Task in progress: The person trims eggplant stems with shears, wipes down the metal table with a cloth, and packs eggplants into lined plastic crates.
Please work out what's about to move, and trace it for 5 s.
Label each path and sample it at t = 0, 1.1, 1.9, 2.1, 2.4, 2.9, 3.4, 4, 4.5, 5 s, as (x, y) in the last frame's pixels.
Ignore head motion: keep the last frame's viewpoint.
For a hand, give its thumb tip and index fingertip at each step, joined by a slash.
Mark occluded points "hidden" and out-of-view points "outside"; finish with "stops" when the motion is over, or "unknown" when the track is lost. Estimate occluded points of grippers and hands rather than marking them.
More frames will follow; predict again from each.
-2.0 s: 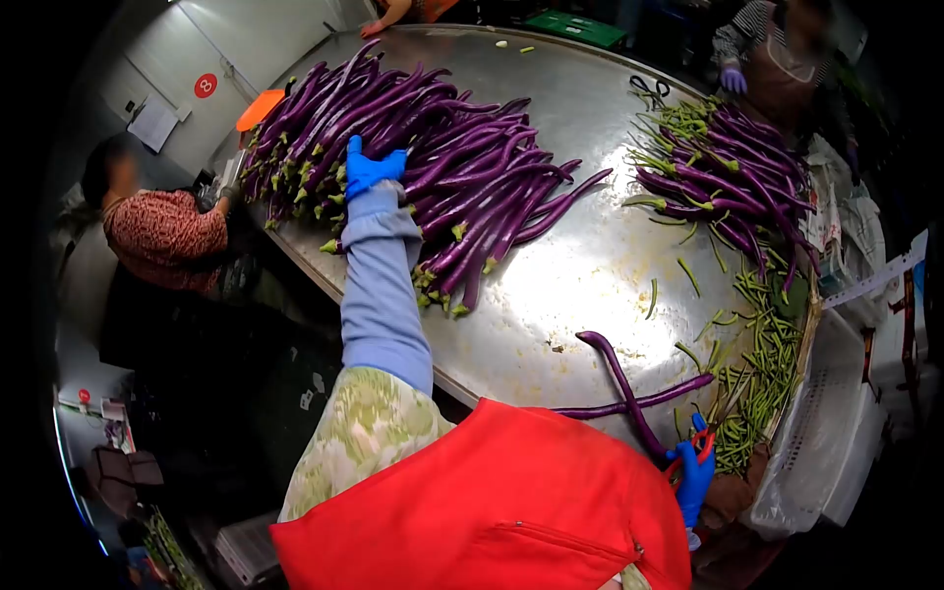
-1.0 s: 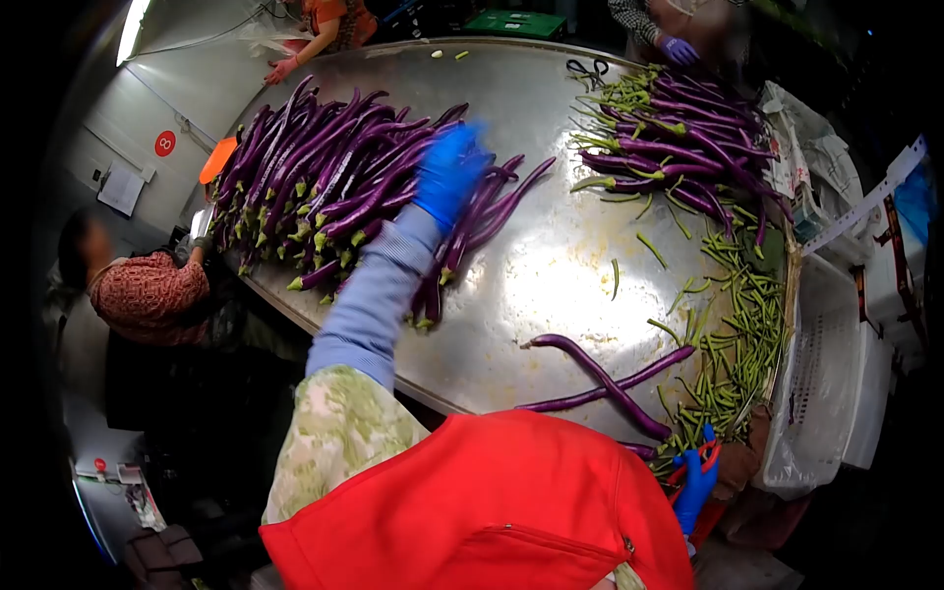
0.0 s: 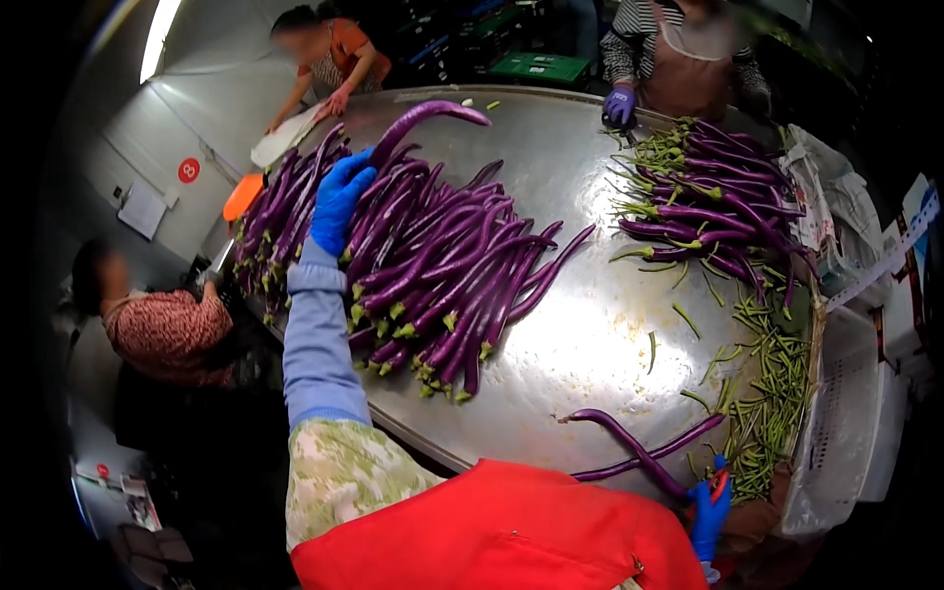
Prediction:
red-handled shears: (720, 481) (694, 453) (736, 493) (740, 532) (728, 559) (733, 521) (729, 500) (724, 500) (736, 503) (725, 511)
long purple eggplant with scarred tip: (633, 444) (633, 444) (633, 444) (633, 444) (633, 444) (649, 416) (687, 443) stops
long purple eggplant: (651, 456) (651, 456) (651, 456) (651, 456) (671, 439) (648, 453) (681, 427) (653, 437) (611, 427) (611, 427)
long purple eggplant: (612, 489) (612, 489) (612, 489) (612, 489) (612, 489) (612, 489) (612, 489) (612, 489) (612, 489) (633, 457)
curved purple eggplant: (406, 122) (340, 445) hidden hidden hidden hidden hidden hidden hidden hidden
left hand: (373, 173)/(372, 154) (326, 475)/(318, 455) (425, 470)/(424, 447) (593, 475)/(627, 457) (656, 472)/(695, 435) (647, 395)/(653, 397) (676, 452)/(693, 416) (664, 464)/(692, 439) (659, 498)/(688, 472) (658, 477)/(662, 471)
right hand: (701, 486)/(720, 462) (673, 474)/(685, 439) (708, 507)/(729, 476) (717, 538)/(740, 517) (708, 560)/(729, 544) (711, 528)/(731, 509) (708, 509)/(725, 487) (714, 516)/(714, 495) (719, 517)/(721, 498) (708, 528)/(713, 505)

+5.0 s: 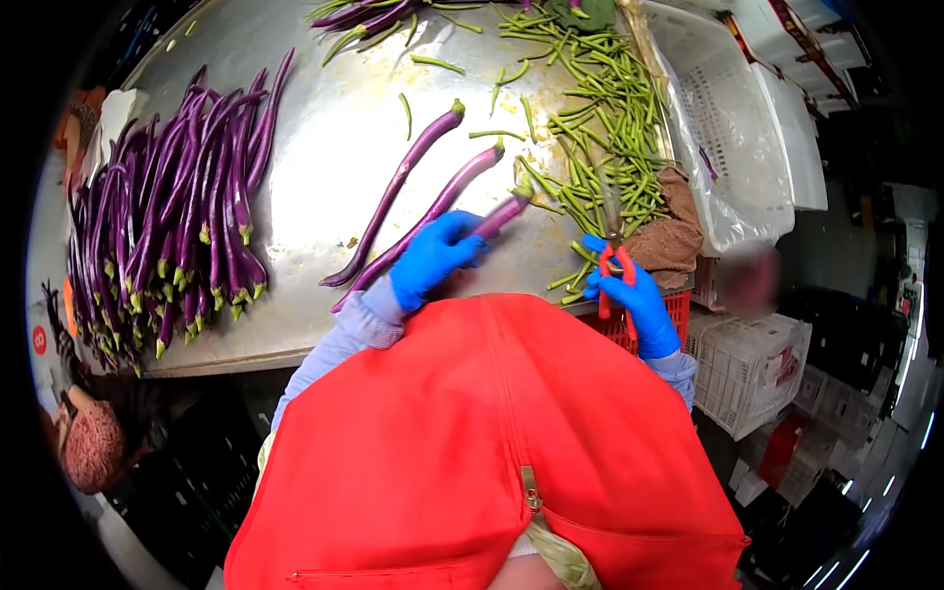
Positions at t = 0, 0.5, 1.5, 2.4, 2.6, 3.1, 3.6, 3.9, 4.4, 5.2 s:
red-handled shears: (614, 248) (579, 249) (540, 233) (464, 241) (434, 256) (436, 247) (508, 253) (393, 245) (368, 306) (602, 384)
long purple eggplant with scarred tip: (392, 192) (392, 192) (392, 192) (215, 500) (304, 516) hidden hidden hidden hidden hidden
long purple eggplant: (440, 205) (440, 205) (440, 205) (440, 205) (440, 205) (440, 205) (408, 187) (191, 256) hidden hidden
long purple eggplant: (478, 236) (382, 193) hidden hidden hidden hidden hidden hidden hidden hidden
left hand: (485, 244)/(492, 235) (348, 168)/(375, 136) (145, 213)/(157, 185) (222, 474)/(209, 463) (299, 518)/(291, 512) (279, 351)/(260, 338) (366, 239)/(361, 206) (160, 285)/(157, 259) (114, 207)/(115, 204) (551, 328)/(586, 329)
right hand: (601, 279)/(593, 246) (569, 279)/(561, 245) (536, 268)/(529, 234) (483, 274)/(464, 232) (463, 288)/(439, 250) (456, 284)/(444, 236) (509, 274)/(510, 222) (409, 277)/(416, 222) (378, 313)/(389, 264) (569, 390)/(587, 362)

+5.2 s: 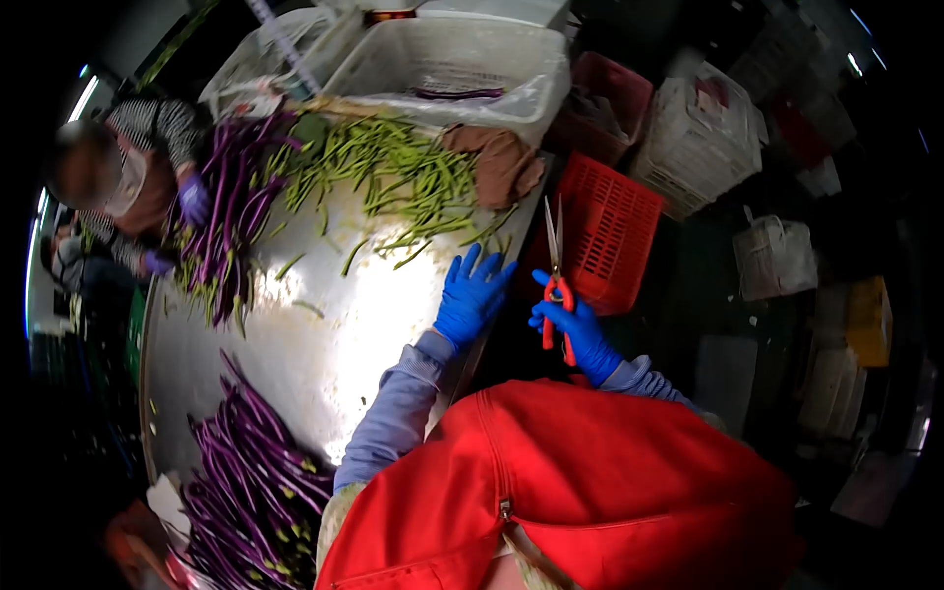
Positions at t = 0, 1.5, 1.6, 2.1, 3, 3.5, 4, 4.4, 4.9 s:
red-handled shears: (556, 277) (483, 251) (447, 284) (331, 394) stops
large bunch of green stem trimmings: (406, 177) (406, 177) (406, 177) (360, 174) (331, 186) (340, 122) (625, 7) hidden hidden
left hand: (503, 297)/(516, 269) (473, 217)/(479, 206) (415, 238)/(426, 223) (310, 282)/(269, 266) (309, 168)/(301, 164) (331, 105)/(325, 99) outside (469, 26)/(457, 17) (420, 237)/(355, 224)
right hand: (548, 309)/(544, 282) (501, 251)/(492, 210) (466, 279)/(448, 244) (407, 213)/(379, 160) (318, 169)/(321, 160) (349, 111)/(345, 95) (630, 12)/(637, 18) (621, 98)/(618, 96) (406, 217)/(363, 173)

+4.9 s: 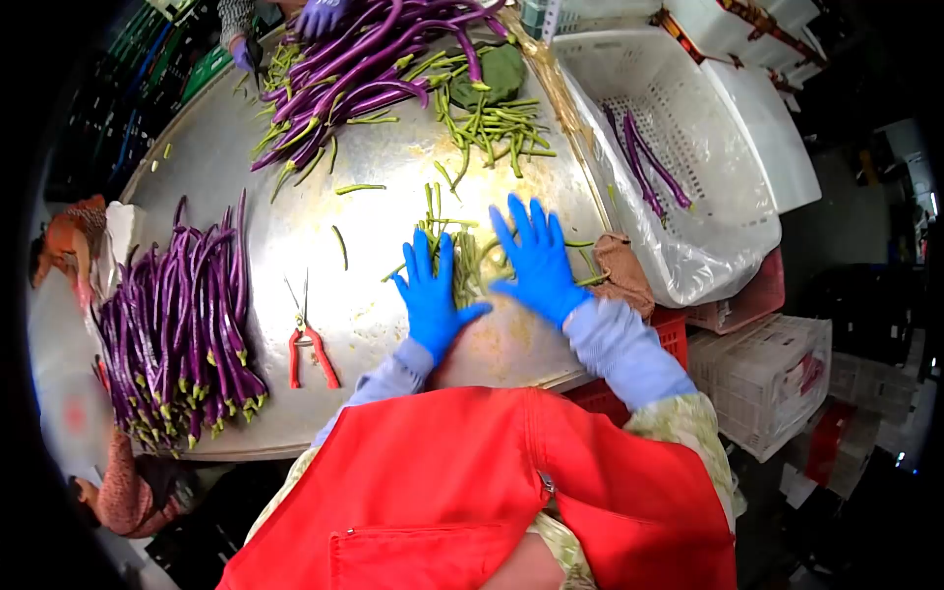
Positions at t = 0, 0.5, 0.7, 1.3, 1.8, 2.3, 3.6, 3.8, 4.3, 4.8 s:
handful of green stem trimmings: (494, 130) (471, 127) (465, 132) (838, 306) hidden hidden hidden hidden hidden hidden
few green stem scraps: hidden hidden hidden (504, 214) (504, 214) (504, 214) (510, 199) (556, 192) (532, 149) (521, 153)
brown cloth: (621, 276) (621, 276) (621, 276) (621, 276) (621, 276) (603, 292) (601, 298) (602, 294) (603, 296) (599, 303)
left hand: (488, 305)/(446, 237) (472, 143)/(434, 106) (464, 137)/(447, 113) (836, 326)/(863, 281) (745, 204)/(752, 175) (555, 313)/(583, 284) (503, 229)/(455, 177) (591, 263)/(581, 190) (558, 169)/(546, 110) (346, 365)/(308, 340)
right hand: (494, 280)/(499, 204) (485, 120)/(501, 100) (474, 137)/(469, 126) (837, 328)/(856, 296) (762, 372)/(767, 370) (607, 327)/(628, 283) (598, 317)/(604, 288) (598, 316)/(606, 288) (602, 315)/(609, 290) (615, 320)/(629, 293)

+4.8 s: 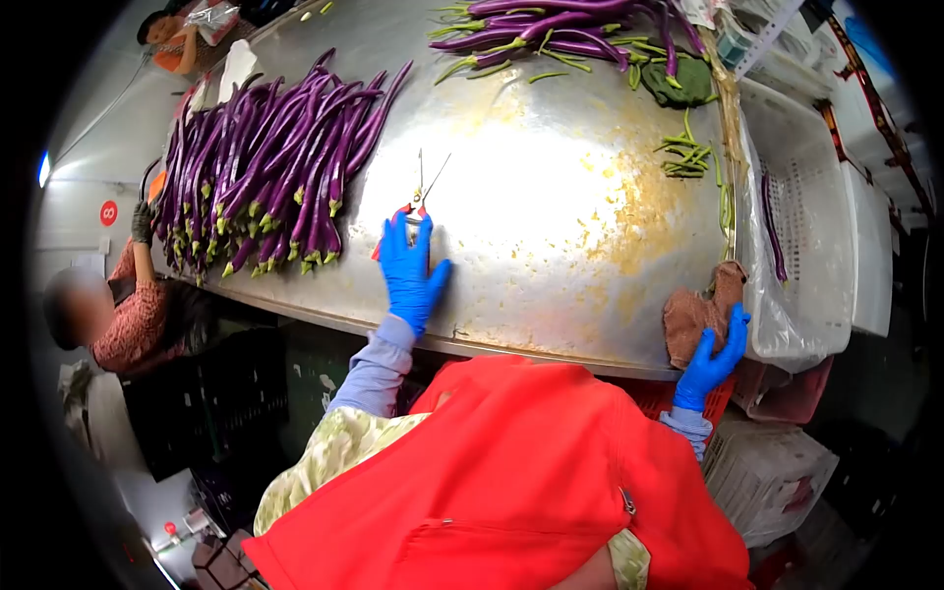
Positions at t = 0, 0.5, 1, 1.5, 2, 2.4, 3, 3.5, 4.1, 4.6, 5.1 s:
red-handled shears: (415, 208) (495, 189) (710, 209) (728, 240) stops
brown cloth: (701, 314) (717, 325) stops
red plastic crate: (664, 398) (664, 398) (664, 398) (664, 398) (660, 397) (648, 385) (647, 377) stops
clear plastic liner: (782, 503) (782, 503) (782, 503) (782, 503) (782, 503) (782, 503) (782, 503) (779, 504) (793, 521) (772, 518) (780, 508)
left hand: (450, 258)/(429, 214) (500, 227)/(499, 176) (705, 203)/(707, 205) (669, 462)/(688, 470) (633, 454)/(648, 441) (646, 450)/(647, 434) (710, 492)/(714, 485) (780, 506)/(787, 500) (790, 517)/(788, 514) (734, 523)/(739, 509) (731, 511)/(730, 503)
right hand: (714, 332)/(737, 313) (639, 451)/(658, 444) (568, 486)/(571, 482) (527, 496)/(529, 492) (564, 518)/(564, 516) (616, 557)/(609, 557) (719, 547)/(719, 541) (758, 522)/(762, 524) (766, 545)/(769, 541) (756, 547)/(762, 540) (802, 519)/(814, 514)

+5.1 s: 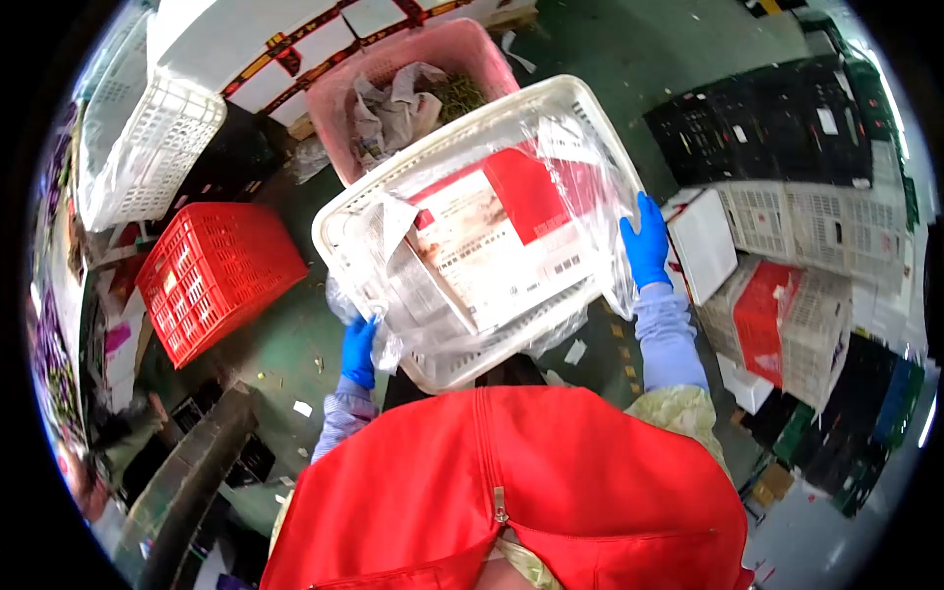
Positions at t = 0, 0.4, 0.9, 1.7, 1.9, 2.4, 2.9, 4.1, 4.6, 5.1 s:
white plastic crate: (484, 236) (490, 234) (470, 248) (142, 320) (143, 294) (131, 308) stops
clear plastic liner: (494, 243) (491, 244) (469, 264) (124, 377) (125, 319) (110, 352) (102, 350) (120, 312) stops
red and white printed paper: (499, 236) (504, 231) (484, 249) (145, 331) (139, 305) (124, 299) (123, 297) (123, 297) (127, 306) (70, 333)
left hand: (373, 320)/(371, 309) (379, 309)/(383, 306) (340, 314)/(348, 310) (102, 432)/(103, 424) (108, 388)/(110, 382) (86, 404)/(82, 404) (117, 427)/(93, 406) (85, 380)/(84, 375) (99, 346)/(91, 341) unknown
right hand: (625, 220)/(645, 194) (615, 177)/(618, 172) (640, 186)/(634, 183) (160, 203)/(176, 205) (122, 213)/(134, 209) (105, 195)/(105, 167) (113, 196)/(108, 179) (148, 57)/(160, 50) (105, 247)/(112, 202) (74, 285)/(71, 247)

